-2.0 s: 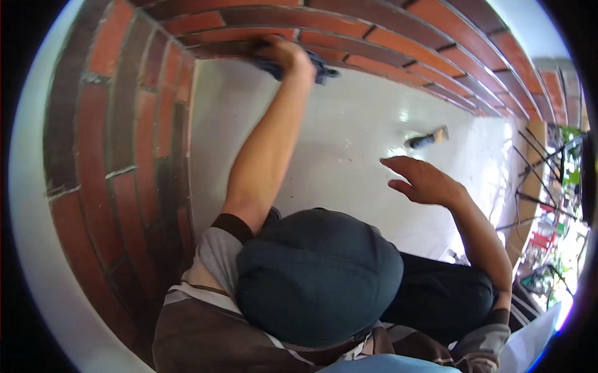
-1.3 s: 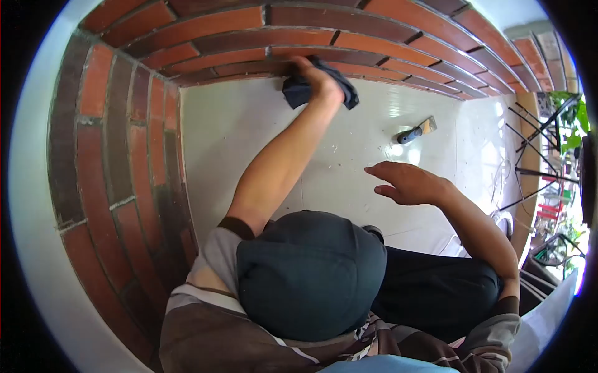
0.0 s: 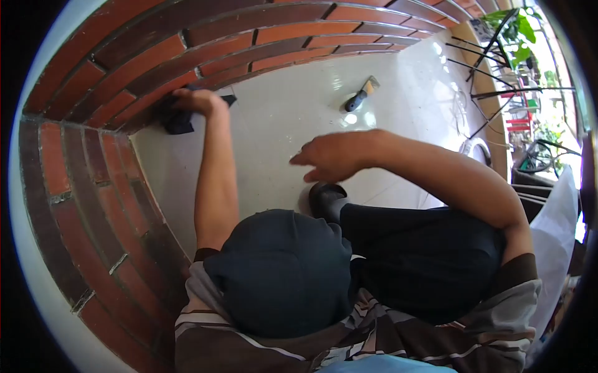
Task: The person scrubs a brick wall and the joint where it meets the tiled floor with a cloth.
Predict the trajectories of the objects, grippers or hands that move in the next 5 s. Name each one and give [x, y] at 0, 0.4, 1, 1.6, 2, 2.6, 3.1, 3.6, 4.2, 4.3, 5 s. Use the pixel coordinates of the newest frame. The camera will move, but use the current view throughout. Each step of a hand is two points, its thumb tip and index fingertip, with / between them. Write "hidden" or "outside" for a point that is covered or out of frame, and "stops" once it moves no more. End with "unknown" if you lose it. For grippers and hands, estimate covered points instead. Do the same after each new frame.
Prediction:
dark gray cloth with red stripe: [183, 112] [239, 105] [223, 156] [243, 155] [249, 163] [280, 117] [330, 59] [221, 110] [134, 129] [144, 135] [127, 136]
putty knife with dark handle: [362, 94] [362, 94] [366, 108] [371, 121] stops
left hand: [173, 92]/[173, 104] [209, 101]/[226, 88] [193, 155]/[210, 137] [218, 155]/[232, 128] [233, 162]/[236, 149] [213, 187]/[208, 174] [262, 243]/[257, 236] [270, 235]/[265, 228] [268, 233]/[263, 227] stops
right hand: [310, 178]/[299, 161] [352, 102]/[350, 97] [358, 115]/[359, 116] [265, 168]/[236, 123] [260, 151]/[250, 137] [291, 108]/[284, 98] [330, 54]/[334, 50] [218, 92]/[213, 94] [135, 130]/[139, 123] [139, 138]/[141, 133] [124, 150]/[124, 141]

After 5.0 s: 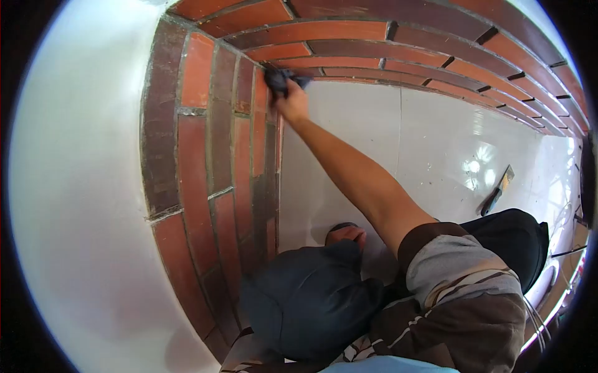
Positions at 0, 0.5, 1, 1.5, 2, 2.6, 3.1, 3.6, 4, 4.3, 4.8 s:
dark gray cloth with red stripe: [281, 81] [267, 74] [269, 75] [191, 40] [185, 44] [249, 88] [278, 90] [283, 98] [287, 101] [282, 146] [276, 94]
left hand: [364, 234]/[363, 230] [361, 231]/[360, 227] [356, 231]/[355, 227] [351, 232]/[350, 228] [348, 233]/[347, 230] [346, 236]/[344, 233] [355, 235]/[353, 232] [358, 234]/[355, 233] [310, 209]/[310, 207] [235, 180]/[234, 169] [216, 107]/[219, 94]
right hand: [273, 92]/[276, 84] [258, 71]/[267, 74] [262, 77]/[268, 70] [172, 77]/[172, 51] [171, 74]/[174, 56] [237, 103]/[244, 86] [265, 101]/[269, 91] [279, 102]/[281, 98] [280, 109]/[282, 102] [268, 157]/[269, 146] [261, 98]/[262, 94]

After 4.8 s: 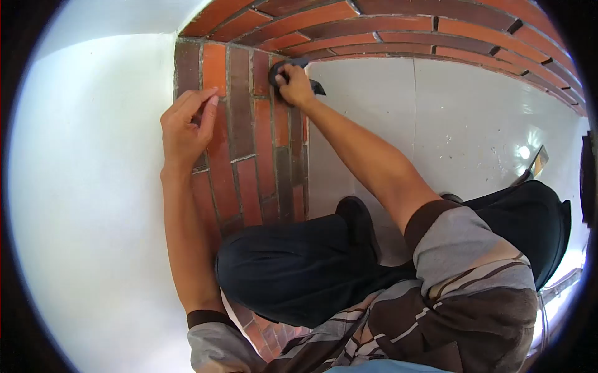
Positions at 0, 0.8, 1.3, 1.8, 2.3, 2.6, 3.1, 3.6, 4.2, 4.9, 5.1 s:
dark gray cloth with red stripe: [291, 76] [272, 160] [253, 161] [272, 133] [222, 153] [203, 65] [307, 76] [234, 44] outside outside [506, 23]
left hand: [214, 98]/[215, 89] [196, 92]/[191, 81] [178, 91]/[174, 73] [167, 93]/[168, 72] [146, 105]/[150, 75] [142, 105]/[147, 74] [155, 99]/[154, 71] [158, 102]/[155, 73] [167, 105]/[159, 74] [175, 107]/[173, 78] [177, 106]/[174, 79]
right hand: [277, 81]/[279, 78] [258, 167]/[260, 158] [241, 179]/[238, 166] [258, 157]/[260, 134] [226, 194]/[212, 176] [194, 104]/[193, 91] [292, 79]/[299, 75] [241, 63]/[229, 55] [241, 9]/outside [293, 3]/outside outside

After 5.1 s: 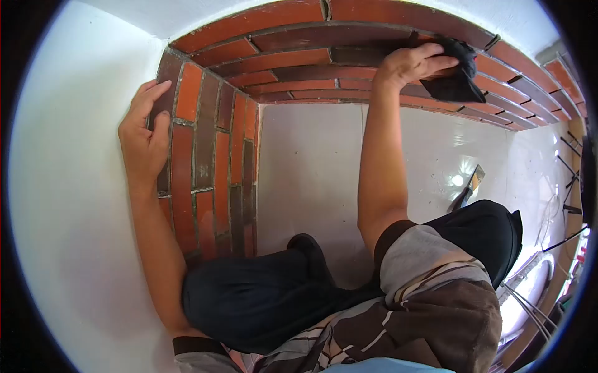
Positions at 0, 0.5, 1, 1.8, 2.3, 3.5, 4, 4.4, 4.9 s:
dark gray cloth with red stripe: [452, 71] [297, 99] [375, 111] [266, 114] [249, 153] [213, 180] [229, 201] [253, 167] [262, 120]
right hand: [434, 48]/[442, 51] [276, 94]/[297, 89] [354, 99]/[367, 99] [248, 128]/[251, 124] [243, 164]/[249, 156] [198, 176]/[205, 172] [226, 212]/[227, 202] [238, 185]/[248, 172] [243, 129]/[252, 118]

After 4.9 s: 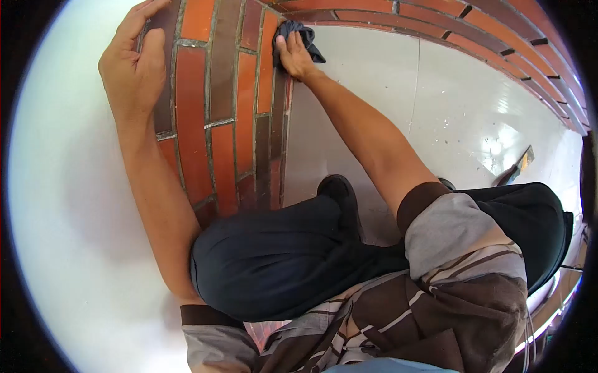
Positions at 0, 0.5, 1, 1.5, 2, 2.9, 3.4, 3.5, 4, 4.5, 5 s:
dark gray cloth with red stripe: [298, 42] [291, 62] [214, 113] [223, 123] outside [302, 38] [287, 120] [294, 69] [232, 106] [307, 40] outside
left hand: [148, 33]/outside [143, 33]/outside [130, 35]/outside [120, 34]/outside [110, 30]/outside [123, 24]/outside [128, 30]/outside [128, 30]/outside [127, 34]/outside [133, 30]/outside [131, 35]/outside
right hand: [274, 51]/[285, 40] [260, 55]/[274, 47] [213, 156]/[199, 129] [212, 158]/[214, 134] [209, 32]/[221, 9] [279, 46]/[286, 48] [267, 138]/[278, 132] [270, 84]/[277, 77] [220, 146]/[230, 133] [280, 39]/[287, 36] outside

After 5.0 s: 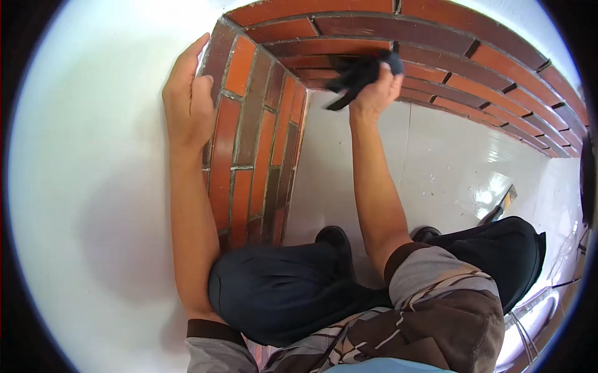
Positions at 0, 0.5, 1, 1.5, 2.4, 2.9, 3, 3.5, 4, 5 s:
dark gray cloth with red stripe: [363, 76] [430, 43] [287, 50] [535, 92] [497, 117] [423, 118] [473, 130] [416, 104] [337, 111] [224, 157]
left hand: [200, 77]/[207, 38] [198, 78]/[205, 36] [205, 78]/[214, 38] [201, 79]/[211, 40] [325, 251]/[338, 209] [311, 258]/[319, 209] [307, 259]/[313, 212] [289, 261]/[298, 214] [271, 271]/[276, 236] [260, 299]/[243, 270]
right hand: [374, 60]/[374, 55] [419, 33]/[427, 32] [273, 67]/[264, 57] [525, 77]/[535, 82] [500, 110]/[511, 116] [450, 105]/[451, 100] [493, 125]/[493, 119] [404, 93]/[415, 95] [338, 98]/[321, 99] [228, 160]/[218, 155]

